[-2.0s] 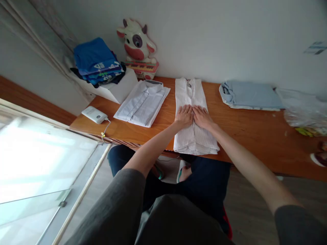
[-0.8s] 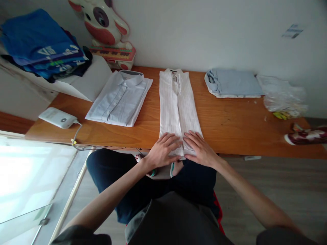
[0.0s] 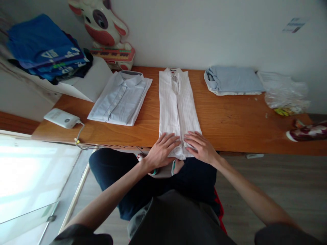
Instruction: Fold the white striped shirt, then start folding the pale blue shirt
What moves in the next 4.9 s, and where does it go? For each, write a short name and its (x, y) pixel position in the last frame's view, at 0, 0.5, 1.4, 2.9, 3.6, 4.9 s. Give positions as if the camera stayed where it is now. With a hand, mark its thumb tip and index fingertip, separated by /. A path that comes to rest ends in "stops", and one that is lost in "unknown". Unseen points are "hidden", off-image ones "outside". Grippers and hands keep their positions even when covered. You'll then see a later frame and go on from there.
left hand: (176, 158)/(183, 143) (181, 161)/(183, 145) (181, 154)/(184, 145) (182, 135)/(189, 127) (176, 118)/(185, 119) (160, 153)/(172, 143)
right hand: (188, 148)/(183, 141) (189, 153)/(185, 140) (208, 142)/(200, 140) (185, 160)/(178, 143) (175, 143)/(165, 136) (208, 151)/(196, 146)

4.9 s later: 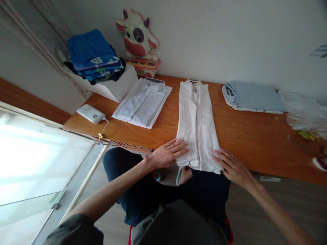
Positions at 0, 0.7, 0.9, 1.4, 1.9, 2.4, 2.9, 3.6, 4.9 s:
white striped shirt: (197, 126) (201, 139) (207, 147) (196, 130) (196, 128) (199, 132) (201, 138) (200, 139) (201, 143)
left hand: (176, 160)/(190, 152) (182, 174)/(193, 169) (186, 180)/(188, 181) (188, 112)/(187, 112) (183, 113)/(177, 109) (183, 153)/(176, 142) (184, 159)/(176, 151) (181, 162)/(172, 159) (182, 161)/(185, 163)
right hand: (224, 166)/(213, 159) (225, 179)/(218, 172) (244, 187)/(231, 181) (209, 119)/(210, 113) (212, 118)/(213, 109) (218, 156)/(218, 144) (225, 161)/(226, 150) (223, 162)/(223, 150) (222, 164)/(224, 157)

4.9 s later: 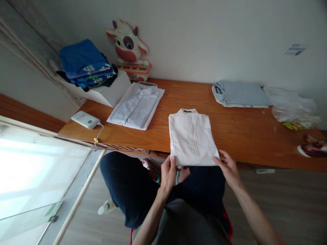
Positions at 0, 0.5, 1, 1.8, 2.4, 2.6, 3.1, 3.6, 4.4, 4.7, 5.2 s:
white striped shirt: (192, 139) (192, 141) (194, 142) (195, 141) (195, 140) (195, 137) (193, 127) stops
left hand: (175, 157)/(179, 160) (175, 152)/(172, 164) (176, 155)/(175, 165) (178, 135)/(175, 138) (173, 119)/(169, 116) (173, 115)/(171, 110) (194, 133)/(194, 122) (198, 148)/(196, 134) (204, 169)/(205, 151) (203, 162)/(204, 145) (203, 165)/(205, 149)
right hand: (214, 158)/(216, 151) (213, 156)/(213, 143) (212, 151)/(212, 138) (210, 139)/(210, 129) (207, 123)/(206, 117) (207, 120)/(206, 114) (195, 130)/(193, 120) (196, 137)/(191, 127) (183, 129)/(187, 116) (182, 120)/(185, 109) (179, 128)/(185, 115)

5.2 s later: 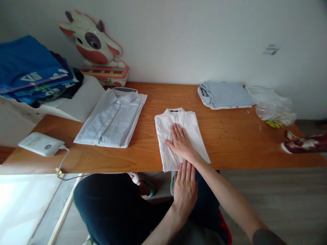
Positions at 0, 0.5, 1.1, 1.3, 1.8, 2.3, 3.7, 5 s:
white striped shirt: (180, 139) (180, 139) (180, 139) (180, 139) (180, 139) (180, 139) (180, 139) (179, 157)
left hand: (195, 181)/(196, 163) (181, 169)/(187, 158) (177, 133)/(172, 121) (169, 126)/(164, 116) (183, 151)/(183, 138) (180, 153)/(182, 139) (199, 150)/(197, 155) unknown
right hand: (165, 141)/(171, 125) (183, 130)/(188, 114) (185, 126)/(185, 116) (184, 124)/(187, 113) (184, 143)/(180, 132) (167, 147)/(165, 136) (197, 142)/(197, 129) (186, 182)/(173, 168)

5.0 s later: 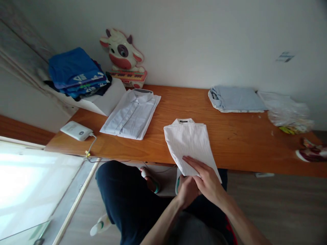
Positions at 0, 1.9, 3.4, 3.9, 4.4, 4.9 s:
white striped shirt: (191, 148) (198, 156) (195, 155) (211, 155) (212, 140) (210, 140)
right hand: (195, 172)/(184, 158) (224, 140)/(218, 135) (217, 147)/(217, 148) (225, 139)/(225, 138) (220, 121)/(222, 113) (223, 127)/(225, 119)

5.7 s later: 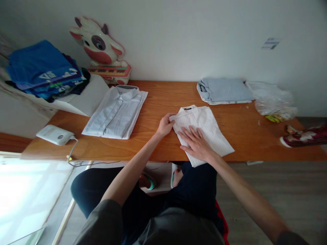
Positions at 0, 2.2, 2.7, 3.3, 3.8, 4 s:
white striped shirt: (201, 133) (235, 85) (231, 85) stops
left hand: (175, 122)/(177, 115) (215, 91)/(208, 83) (216, 94)/(214, 86) (214, 93)/(213, 90) (208, 116)/(213, 105) (185, 135)/(189, 128)
right hand: (182, 147)/(179, 132) (254, 89)/(250, 84) (249, 88)/(247, 80) (227, 85)/(232, 79) (208, 112)/(210, 102) (208, 116)/(207, 108)

